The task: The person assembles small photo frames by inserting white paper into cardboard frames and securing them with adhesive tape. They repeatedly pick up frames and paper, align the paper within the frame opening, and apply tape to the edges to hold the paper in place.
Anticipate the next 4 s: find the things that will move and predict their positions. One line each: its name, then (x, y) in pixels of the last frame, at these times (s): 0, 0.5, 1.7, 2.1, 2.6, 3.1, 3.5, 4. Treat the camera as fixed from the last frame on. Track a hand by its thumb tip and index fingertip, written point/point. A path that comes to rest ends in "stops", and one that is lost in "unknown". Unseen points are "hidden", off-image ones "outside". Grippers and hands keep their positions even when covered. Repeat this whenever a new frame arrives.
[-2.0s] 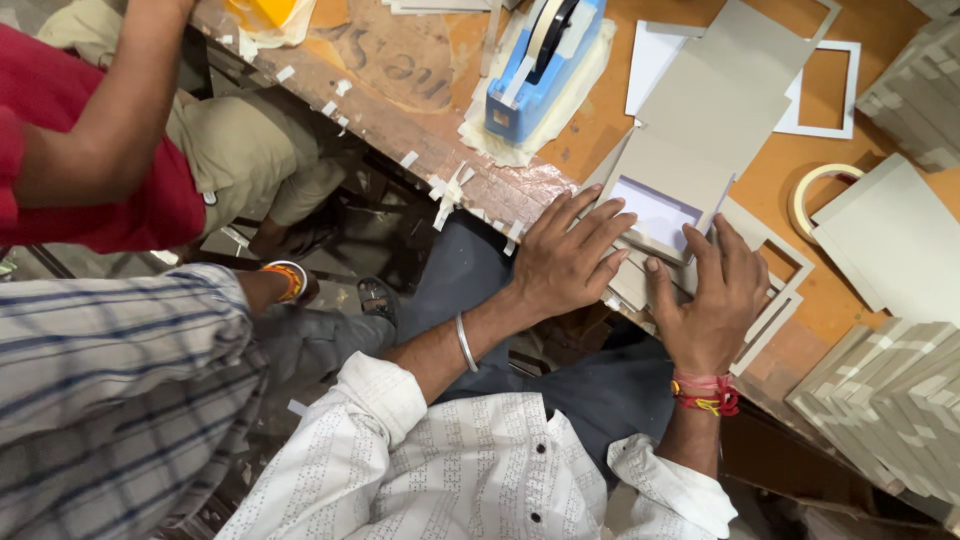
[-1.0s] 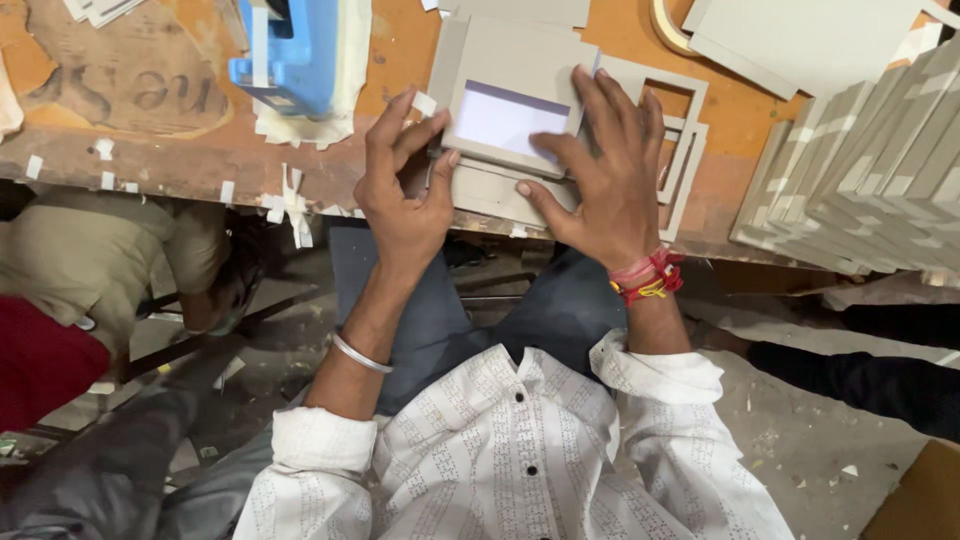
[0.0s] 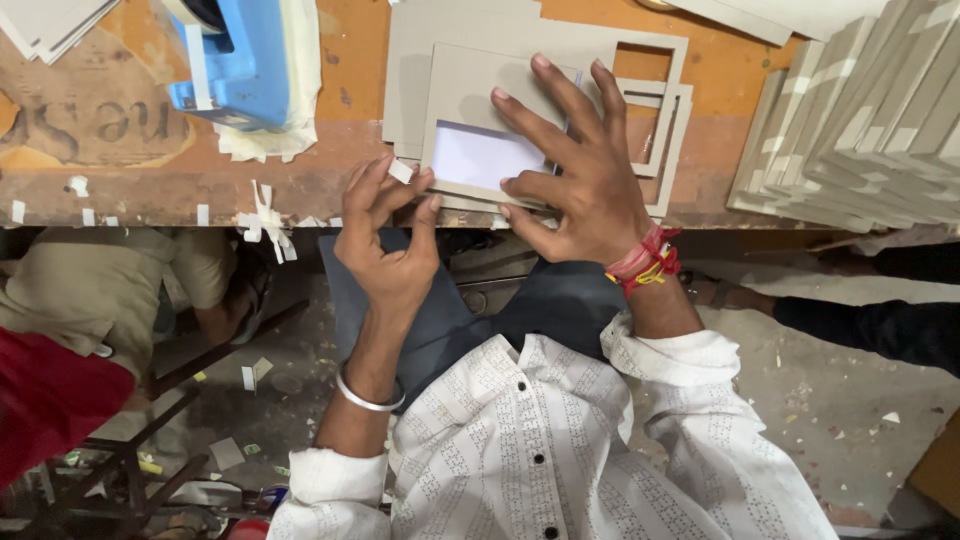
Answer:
grey cardboard photo frame with white paper: (499, 127) (496, 143) (497, 152) (500, 155) (502, 151) (497, 152) stops
short strip of white tape: (401, 171) hidden (356, 212) (336, 202) (341, 194) (370, 216) (397, 219) (462, 232)
left hand: (432, 193)/(388, 157) (460, 225)/(461, 235) (419, 220)/(371, 215) (424, 219)/(344, 206) (430, 214)/(338, 200) (434, 216)/(370, 204) (440, 214)/(394, 205) (461, 239)/(463, 252)
right hand: (510, 209)/(519, 199) (512, 222)/(525, 211) (524, 234)/(540, 211) (524, 232)/(531, 207) (522, 240)/(504, 206) (524, 236)/(508, 212) stops

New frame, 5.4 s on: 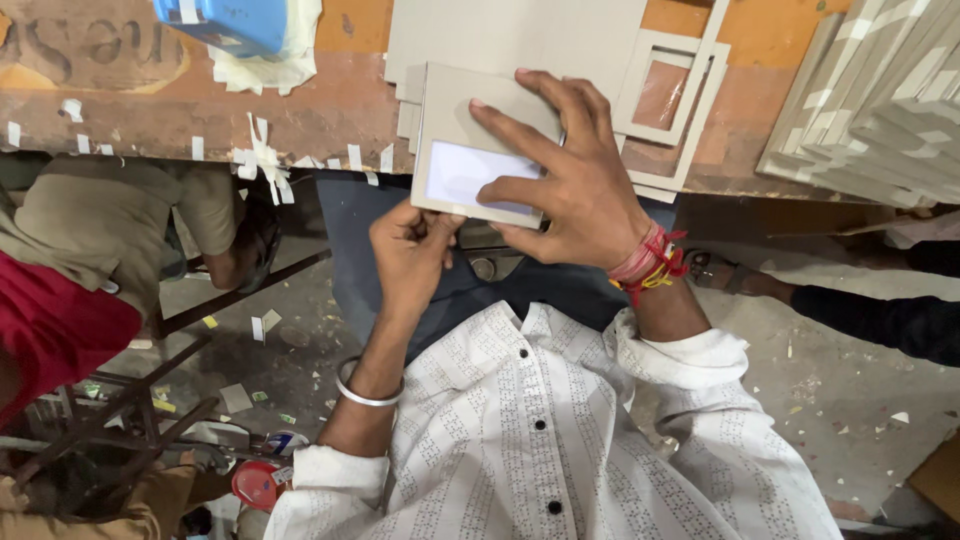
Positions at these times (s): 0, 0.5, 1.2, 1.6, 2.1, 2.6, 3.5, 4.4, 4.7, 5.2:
grey cardboard photo frame with white paper: (485, 145) (488, 171) (478, 111) (490, 104) (490, 101) (497, 97) (491, 91) (499, 86) (497, 93) (494, 92)
short strip of white tape: hidden (459, 244) (408, 104) (420, 90) (422, 80) (431, 79) (428, 68) (431, 64) (434, 69) (425, 73)
curled strip of white tape: hidden hidden hidden hidden hidden hidden hidden hidden (183, 116) (436, 165)
left hand: (459, 210)/(456, 216) (442, 218)/(444, 220) (398, 139)/(362, 94) (463, 189)/(451, 155) (459, 170)/(450, 151) (460, 173)/(448, 146) (196, 39)/(206, 77) (178, 38)/(27, 0) (259, 129)/(140, 114) (497, 180)/(444, 173)
right hand: (510, 225)/(494, 200) (494, 253)/(493, 224) (489, 236)/(507, 175) (514, 183)/(489, 63) (514, 185)/(503, 97) (526, 192)/(521, 130) (519, 183)/(522, 134) (526, 187)/(530, 139) (517, 185)/(523, 135) (533, 180)/(520, 137)

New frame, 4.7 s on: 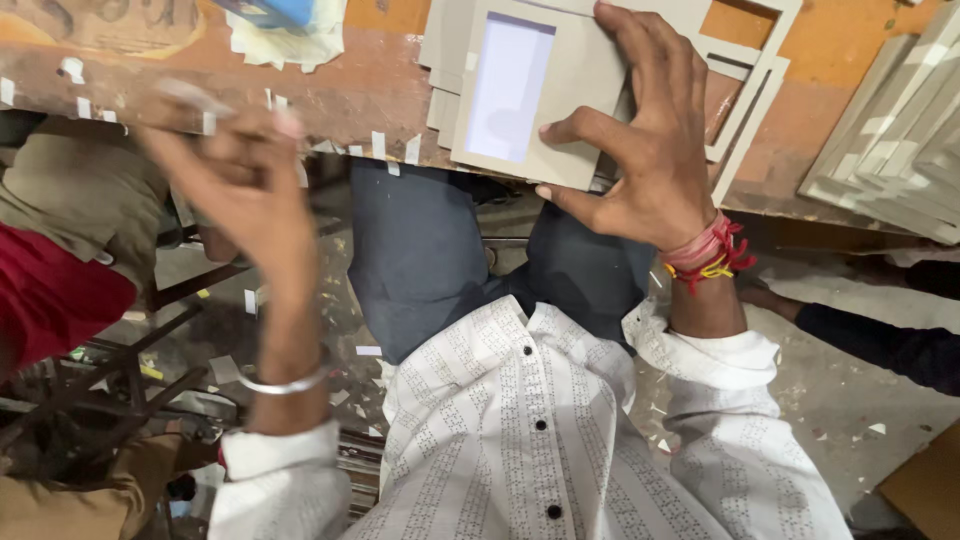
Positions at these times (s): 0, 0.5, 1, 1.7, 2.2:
grey cardboard photo frame with white paper: (537, 93) (535, 92) (524, 91) (555, 182) (571, 169)
short strip of white tape: (471, 62) (462, 66) (450, 70) (471, 133) (535, 90)
curled strip of white tape: (195, 98) (465, 164) (448, 165) (418, 276) (397, 270)
left hand: (276, 114)/(149, 93) (527, 183)/(472, 173) (516, 188)/(459, 157) (514, 253)/(420, 234) (510, 284)/(400, 250)
right hand: (547, 189)/(560, 139) (564, 185)/(557, 141) (565, 190)/(561, 137) (588, 301)/(590, 233) (570, 292)/(606, 211)

